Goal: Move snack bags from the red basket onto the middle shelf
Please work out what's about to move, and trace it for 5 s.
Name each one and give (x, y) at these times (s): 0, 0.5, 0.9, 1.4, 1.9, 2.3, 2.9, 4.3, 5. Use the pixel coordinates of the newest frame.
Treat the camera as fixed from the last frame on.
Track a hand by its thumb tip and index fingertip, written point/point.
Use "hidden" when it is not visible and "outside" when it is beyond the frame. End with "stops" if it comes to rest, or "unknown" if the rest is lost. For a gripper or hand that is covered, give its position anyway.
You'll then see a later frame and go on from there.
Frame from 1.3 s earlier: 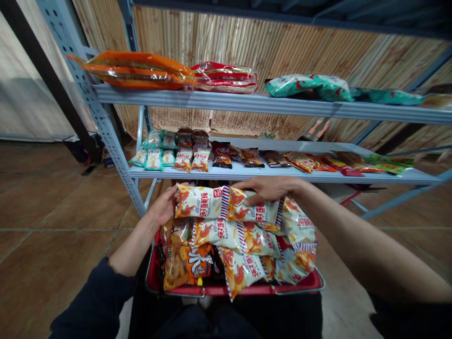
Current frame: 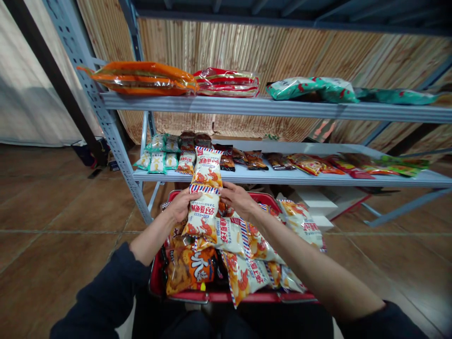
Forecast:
left hand: (203, 196)/(204, 190) (200, 179)/(204, 181) (205, 177)/(204, 180) (196, 162)/(199, 165) (188, 150)/(188, 154) (191, 155)/(191, 157) (195, 155)/(195, 157) (192, 162)/(194, 166) (194, 166)/(193, 170)
right hand: (217, 189)/(215, 184) (214, 188)/(213, 181) (212, 189)/(212, 185) (213, 190)/(213, 187) (210, 191)/(209, 189) stops

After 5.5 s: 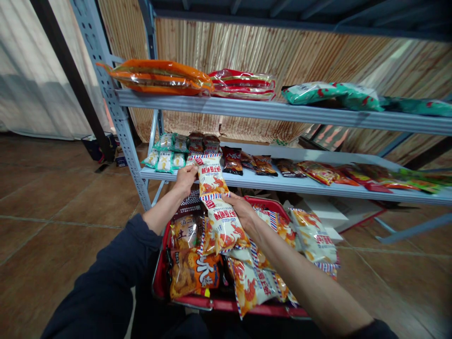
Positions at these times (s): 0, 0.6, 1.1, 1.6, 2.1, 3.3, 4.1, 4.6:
white and orange twin-pack of snack bags: (215, 197) (213, 200) (213, 198) (214, 198) (216, 190) (224, 181) (225, 178) (212, 171)
left hand: (199, 168)/(198, 173) (198, 163)/(197, 169) (195, 161)/(195, 165) (195, 161)/(197, 167) (211, 195)/(213, 197) (210, 221)/(207, 216) (210, 209)/(215, 196) (220, 175)/(216, 169)
right hand: (220, 198)/(219, 193) (219, 199)/(217, 195) (218, 199)/(218, 194) (220, 199)/(219, 193) (222, 189)/(223, 185) (229, 183)/(232, 178) (232, 180)/(234, 176) (212, 183)/(213, 170)

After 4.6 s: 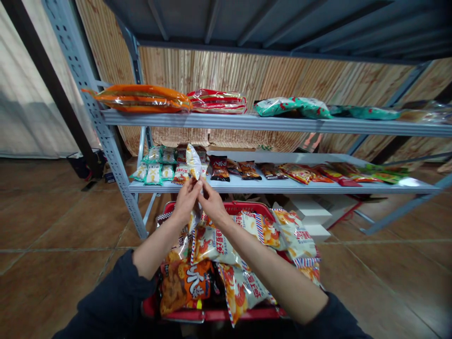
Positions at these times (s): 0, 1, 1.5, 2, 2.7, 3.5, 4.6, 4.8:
white and orange twin-pack of snack bags: (196, 179) (182, 179) (188, 179) (190, 179) (198, 186) (199, 192) stops
left hand: (203, 183)/(200, 177) (176, 177)/(175, 175) (181, 178)/(181, 174) (184, 177)/(183, 175) (180, 162)/(183, 162) unknown
right hand: (196, 191)/(196, 178) (199, 207)/(197, 203) (207, 216)/(204, 206) (207, 212)/(203, 203) (207, 200)/(202, 190) (209, 204)/(202, 196) (210, 205)/(203, 197) (209, 201)/(203, 195)

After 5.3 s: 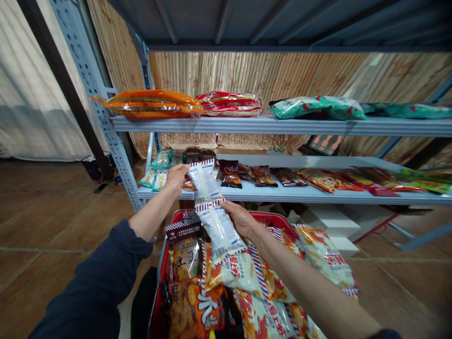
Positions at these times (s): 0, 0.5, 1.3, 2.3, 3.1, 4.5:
white and orange twin-pack of snack bags: (210, 204) (209, 204) (206, 197) (208, 195) (203, 188) (205, 187)
left hand: (191, 167)/(191, 168) (189, 163)/(187, 166) (191, 185)/(193, 189) (200, 195)/(201, 191) (194, 188)/(195, 183) (206, 189)/(204, 181)
right hand: (218, 204)/(216, 204) (217, 205)/(214, 200) (214, 200)/(211, 194) (218, 200)/(215, 197) (220, 234)/(215, 220) (205, 214)/(209, 188)

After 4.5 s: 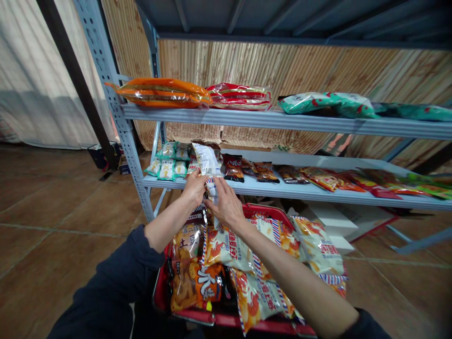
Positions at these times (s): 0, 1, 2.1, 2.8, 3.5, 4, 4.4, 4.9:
white and orange twin-pack of snack bags: (210, 176) (233, 180) (232, 180) (235, 183) (238, 175) (232, 168) (231, 172) (232, 175)
left hand: (211, 177)/(210, 170) (214, 179)/(215, 183) (225, 216)/(224, 201) (223, 223)/(221, 211) (223, 210)/(223, 210) (221, 200)/(220, 199) (220, 204)/(220, 203) (223, 209)/(220, 205)
right hand: (208, 201)/(214, 177) (234, 189)/(234, 178) (236, 181)/(237, 178) (240, 187)/(241, 182) (241, 178)/(241, 174) (236, 171)/(236, 166) (234, 175)/(234, 171) (234, 177)/(234, 173)

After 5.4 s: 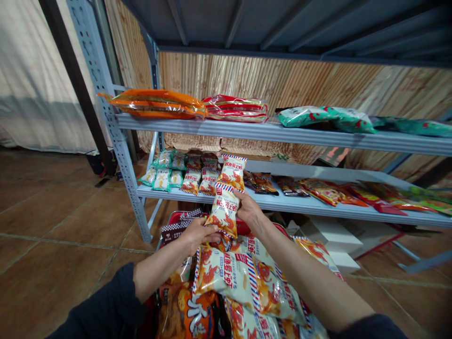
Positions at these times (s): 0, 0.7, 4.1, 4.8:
white and orange twin-pack of snack bags: (228, 188) (207, 161) (193, 166) (194, 174)
left hand: (219, 227)/(216, 224) (200, 187)/(200, 186) (195, 174)/(198, 172) (227, 249)/(231, 248)
right hand: (231, 190)/(232, 186) (211, 163)/(212, 160) (202, 158)/(199, 156) (235, 235)/(224, 230)

